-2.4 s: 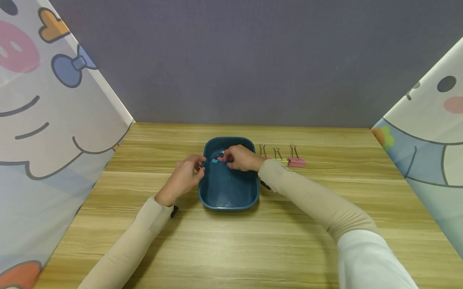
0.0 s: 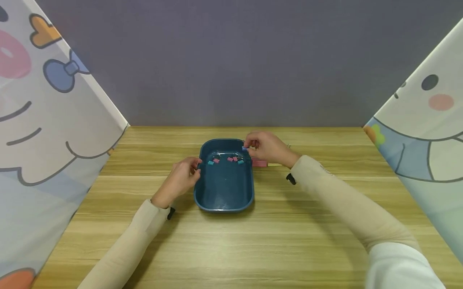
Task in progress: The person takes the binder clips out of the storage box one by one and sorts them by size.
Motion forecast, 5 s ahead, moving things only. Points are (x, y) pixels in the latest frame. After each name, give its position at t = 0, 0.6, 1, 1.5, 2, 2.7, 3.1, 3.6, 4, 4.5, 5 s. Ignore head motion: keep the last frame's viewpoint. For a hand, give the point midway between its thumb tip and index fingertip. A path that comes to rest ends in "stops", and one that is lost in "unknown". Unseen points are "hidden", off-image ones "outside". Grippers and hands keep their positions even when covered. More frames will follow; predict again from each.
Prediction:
small blue binder clip: (245, 148) (259, 152) (263, 156) (260, 174) (257, 179) stops
right hand: (246, 151) (262, 155) (264, 161) (264, 177) (259, 182) (260, 179) (261, 170) (251, 164) (245, 165) (235, 165) (230, 164)

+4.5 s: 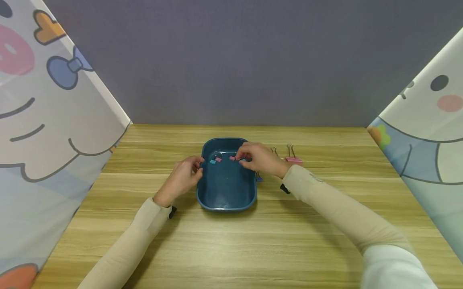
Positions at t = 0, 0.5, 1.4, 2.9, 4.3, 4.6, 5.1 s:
small pink binder clip: (232, 158) (232, 158) hidden (227, 164) (236, 161) (246, 161) (267, 163)
right hand: (238, 164) (233, 163) (229, 160) (227, 167) (239, 166) (249, 165) (265, 168)

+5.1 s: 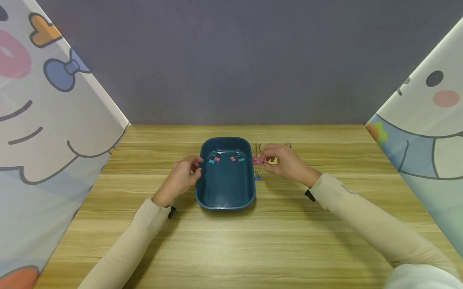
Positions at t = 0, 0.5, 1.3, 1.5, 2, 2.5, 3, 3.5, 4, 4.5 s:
small pink binder clip: (265, 162) (271, 172) (268, 179) stops
right hand: (263, 167) (274, 177) (270, 184) (270, 184) (272, 179) (270, 176) (267, 172) (261, 165) (249, 163) (236, 162)

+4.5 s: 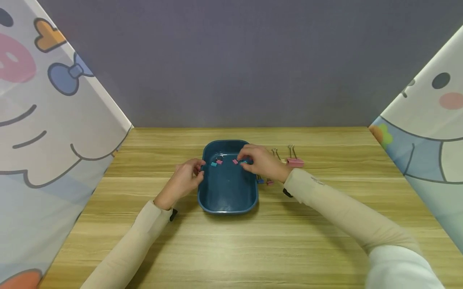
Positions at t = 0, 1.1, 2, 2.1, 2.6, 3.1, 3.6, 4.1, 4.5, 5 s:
small pink binder clip: (235, 161) (235, 161) (230, 163) (230, 163) (228, 169) (224, 169) (225, 172) (236, 172) (248, 170) (269, 171)
right hand: (238, 165) (231, 164) (231, 166) (230, 166) (229, 173) (224, 174) (226, 177) (239, 177) (251, 176) (271, 178)

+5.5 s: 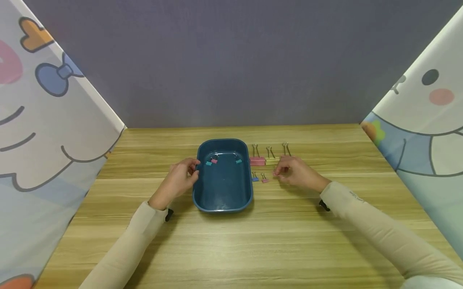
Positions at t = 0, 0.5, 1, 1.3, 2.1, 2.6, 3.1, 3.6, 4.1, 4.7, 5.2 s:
right hand: (278, 179) (277, 183) (276, 183) (273, 179) (252, 169) (240, 167) (232, 166) (225, 165) (218, 162) (208, 161) (210, 164)

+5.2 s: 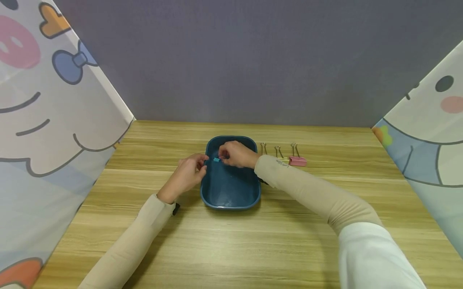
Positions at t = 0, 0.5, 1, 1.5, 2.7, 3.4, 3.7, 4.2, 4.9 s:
small pink binder clip: (223, 159) (223, 160) (223, 161) (226, 167) (243, 164) (258, 164) (270, 163) (284, 169) (291, 178)
right hand: (219, 161) (220, 164) (222, 165) (226, 170) (243, 168) (259, 167) (271, 169) (285, 173) (293, 182)

